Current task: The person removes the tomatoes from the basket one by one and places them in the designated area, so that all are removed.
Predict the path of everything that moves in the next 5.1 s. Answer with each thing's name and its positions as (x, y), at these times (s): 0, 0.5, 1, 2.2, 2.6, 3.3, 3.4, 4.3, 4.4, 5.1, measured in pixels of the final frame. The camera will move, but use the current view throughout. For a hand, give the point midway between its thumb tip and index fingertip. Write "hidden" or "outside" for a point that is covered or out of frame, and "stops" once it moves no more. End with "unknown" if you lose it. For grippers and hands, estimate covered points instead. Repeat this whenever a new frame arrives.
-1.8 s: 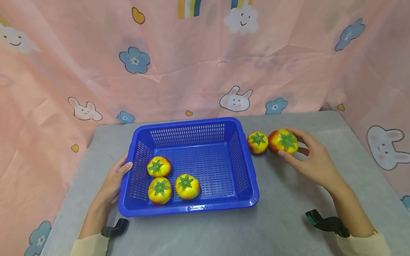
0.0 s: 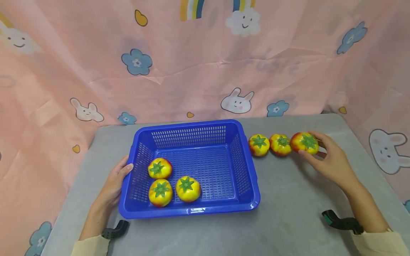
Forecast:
right hand: (309, 142) (310, 140) (308, 141) (308, 138) (313, 136) (301, 136) (297, 137) (257, 145) (254, 145) (221, 157)

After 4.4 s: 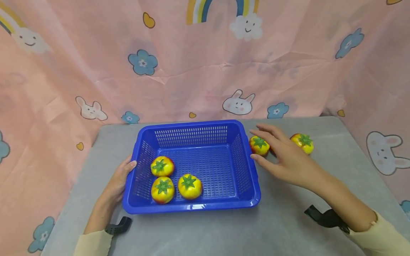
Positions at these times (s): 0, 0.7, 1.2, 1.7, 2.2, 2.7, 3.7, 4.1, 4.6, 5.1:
yellow-red tomato: (190, 186) (190, 186) (190, 186) (190, 186) (190, 186) (189, 187) (190, 184) (195, 177) (198, 176) (205, 171)
right hand: (255, 144) (223, 156) (205, 165) (196, 175) (192, 180) (191, 184) (192, 183) (195, 177) (199, 176) (205, 173)

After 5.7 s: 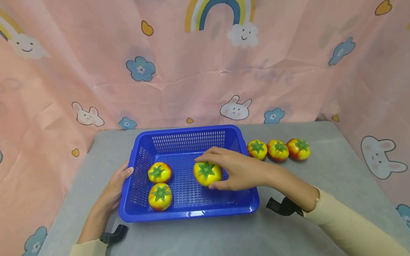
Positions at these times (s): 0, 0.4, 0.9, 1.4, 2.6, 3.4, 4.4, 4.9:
yellow-red tomato: (208, 173) (207, 172) (212, 169) (220, 165) (246, 161) (263, 162) (267, 166) (266, 167)
right hand: (208, 175) (208, 174) (214, 170) (222, 166) (248, 160) (265, 160) (269, 164) (268, 165)

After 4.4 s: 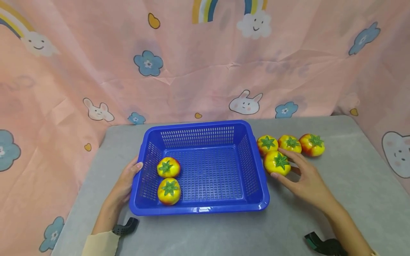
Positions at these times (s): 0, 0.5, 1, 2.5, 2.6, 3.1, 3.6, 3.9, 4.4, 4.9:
right hand: (279, 162) (279, 163) (277, 164) (284, 161) (285, 160) (286, 158) (279, 159) (272, 157) (256, 156) (243, 156)

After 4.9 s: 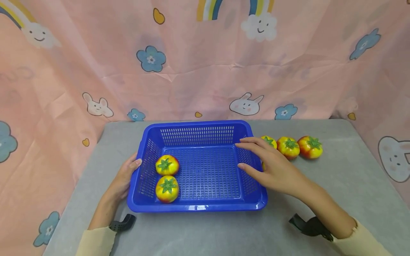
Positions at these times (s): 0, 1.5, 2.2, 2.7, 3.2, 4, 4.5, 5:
right hand: (243, 156) (210, 153) (200, 153) (190, 153) (176, 159) (169, 165) stops

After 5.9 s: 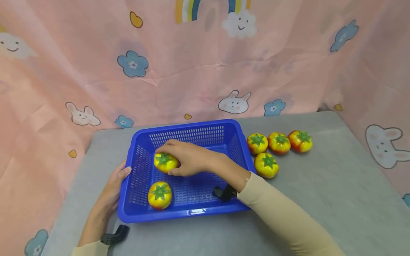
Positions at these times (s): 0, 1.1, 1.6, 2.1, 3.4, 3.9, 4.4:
yellow-red tomato: (167, 161) (191, 159) (201, 160) (211, 156) (237, 156) (251, 153) (266, 151)
right hand: (169, 163) (194, 161) (203, 163) (213, 159) (239, 158) (254, 154) (268, 153)

